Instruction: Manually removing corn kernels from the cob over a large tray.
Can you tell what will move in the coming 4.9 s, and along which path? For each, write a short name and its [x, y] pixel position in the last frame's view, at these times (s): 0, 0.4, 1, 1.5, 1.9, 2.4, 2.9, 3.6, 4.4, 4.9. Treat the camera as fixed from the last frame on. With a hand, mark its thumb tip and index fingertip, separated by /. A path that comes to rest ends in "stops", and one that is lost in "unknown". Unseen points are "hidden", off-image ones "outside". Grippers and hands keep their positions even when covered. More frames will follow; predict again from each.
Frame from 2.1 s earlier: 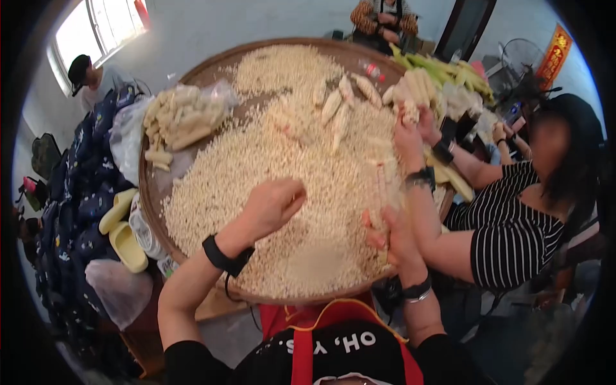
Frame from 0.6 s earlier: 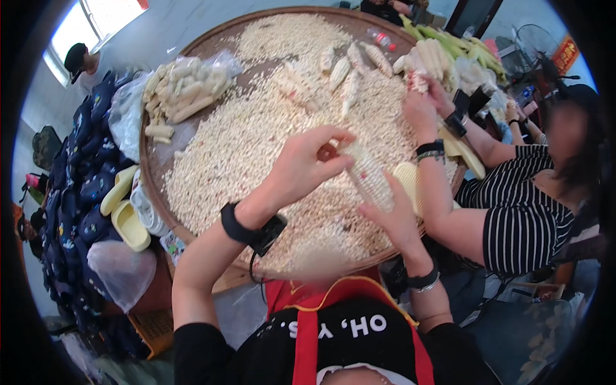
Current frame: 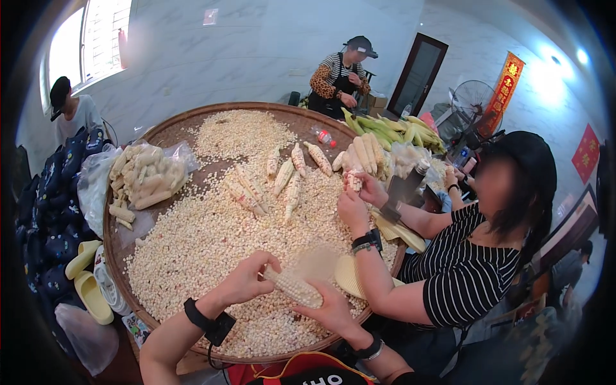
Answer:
white corn cob: [295, 287] [295, 295] [291, 304] [296, 297] [296, 309] [301, 297] [297, 300] [296, 297] stops
left hand: [273, 286]/[278, 272] [274, 298]/[278, 279] [269, 307]/[272, 290] [271, 295]/[275, 279] [278, 306]/[276, 290] [259, 276]/[267, 269] [279, 300]/[284, 279] [267, 278]/[269, 273] [278, 295]/[285, 279] [258, 274]/[267, 265]
right hand: [295, 308]/[305, 278] [299, 317]/[304, 285] [297, 327]/[302, 296] [299, 320]/[305, 291] [299, 329]/[301, 303] [307, 320]/[310, 299] [308, 317]/[304, 299] [304, 311]/[306, 291] [303, 313]/[307, 296] [306, 310]/[302, 296]

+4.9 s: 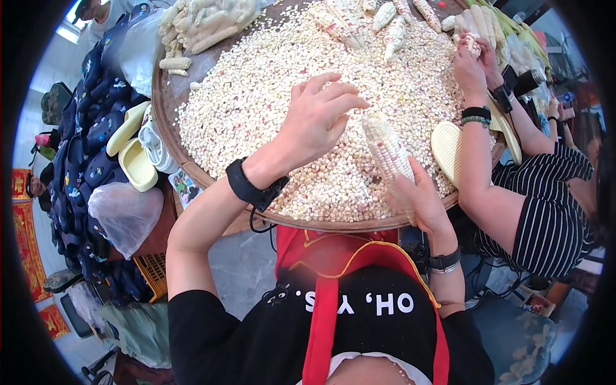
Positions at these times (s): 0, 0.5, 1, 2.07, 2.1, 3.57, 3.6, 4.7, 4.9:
white corn cob: [388, 152] [384, 159] [383, 157] [381, 148] [382, 150] [384, 128] [384, 130] [386, 143] [385, 143]
left hand: [346, 113]/[361, 103] [359, 142]/[377, 124] [363, 139]/[374, 121] [364, 140]/[373, 120] [364, 141]/[373, 121] [340, 90]/[348, 84] [345, 96]/[352, 88] [364, 132]/[368, 115] [358, 125]/[367, 109]
right hand: [394, 176]/[390, 156] [382, 181]/[385, 152] [382, 185]/[387, 160] [381, 173]/[389, 147] [381, 174]/[391, 146] [381, 159]/[397, 133] [382, 161]/[399, 134] [379, 165]/[401, 135] [380, 167]/[399, 139]

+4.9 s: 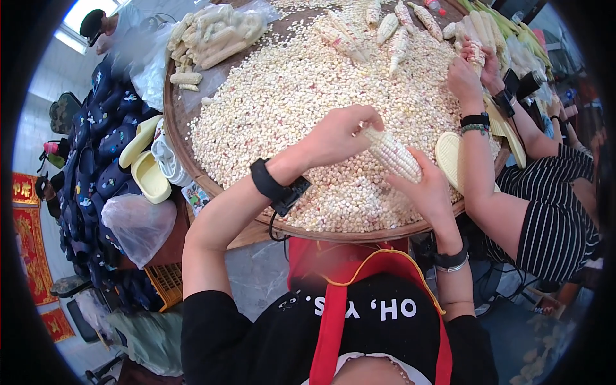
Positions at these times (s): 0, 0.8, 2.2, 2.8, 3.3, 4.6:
left hand: [366, 139]/[374, 123] [368, 148]/[377, 126] [366, 154]/[374, 134] [346, 125]/[355, 120] [365, 157]/[374, 137] [341, 129]/[347, 126]
right hand: [389, 178]/[405, 150] [387, 179]/[406, 148] [384, 185]/[400, 152] [385, 187]/[394, 157] [385, 191]/[390, 158] [385, 187]/[397, 158]

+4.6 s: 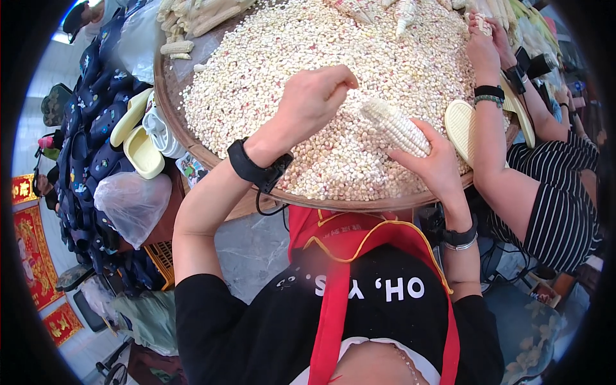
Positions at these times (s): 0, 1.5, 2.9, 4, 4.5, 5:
white corn cob: [396, 127] [388, 134] [393, 138] [388, 141] [388, 138] [389, 136]
left hand: [346, 90]/[353, 86] [365, 129]/[367, 108] [368, 126]/[371, 117] [364, 135]/[371, 121] [331, 89]/[346, 79] [366, 137]/[377, 114]
right hand: [394, 154]/[406, 124] [386, 158]/[397, 122] [389, 157]/[399, 123] [388, 164]/[394, 129] stops

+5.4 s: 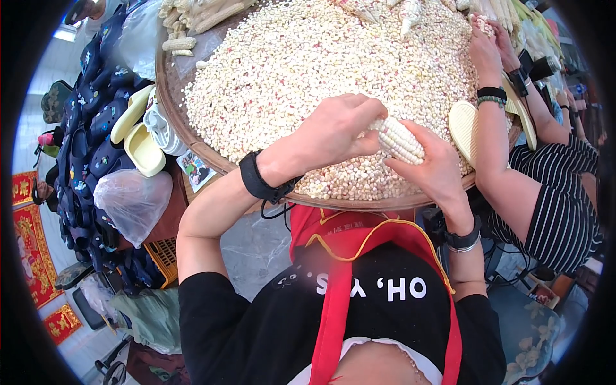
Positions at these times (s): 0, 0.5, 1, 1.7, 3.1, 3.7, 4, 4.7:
left hand: [372, 132]/[382, 116] [344, 100]/[355, 95] [375, 134]/[387, 109] [356, 117]/[370, 111] [368, 127]/[378, 117] [340, 95]/[352, 86] [377, 129]/[389, 113] [372, 132]/[380, 117]
right hand: [392, 160]/[401, 125] [395, 160]/[402, 125] [396, 159]/[403, 126] [391, 157]/[403, 126] [387, 157]/[397, 127] [391, 156]/[392, 129] [390, 159]/[390, 130] [389, 161]/[397, 123]

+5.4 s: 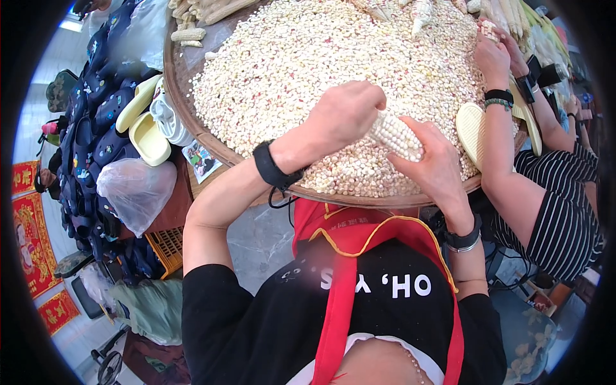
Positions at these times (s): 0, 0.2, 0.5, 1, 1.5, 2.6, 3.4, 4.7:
white corn cob: [394, 134] [400, 127] [401, 131] [399, 133] [400, 125] [396, 123] [401, 128] [417, 133]
left hand: [372, 109]/[380, 101] [360, 92]/[370, 88] [379, 124]/[389, 104] [376, 131]/[383, 114] [367, 105]/[376, 91] [357, 99]/[369, 89] [379, 130]/[385, 111] [397, 139]/[393, 124]
right hand: [396, 153]/[405, 120] [398, 155]/[408, 121] [396, 157]/[405, 122] [395, 152]/[406, 120] [397, 150]/[404, 121] [392, 151]/[399, 119] [393, 149]/[404, 118] [405, 148]/[414, 130]

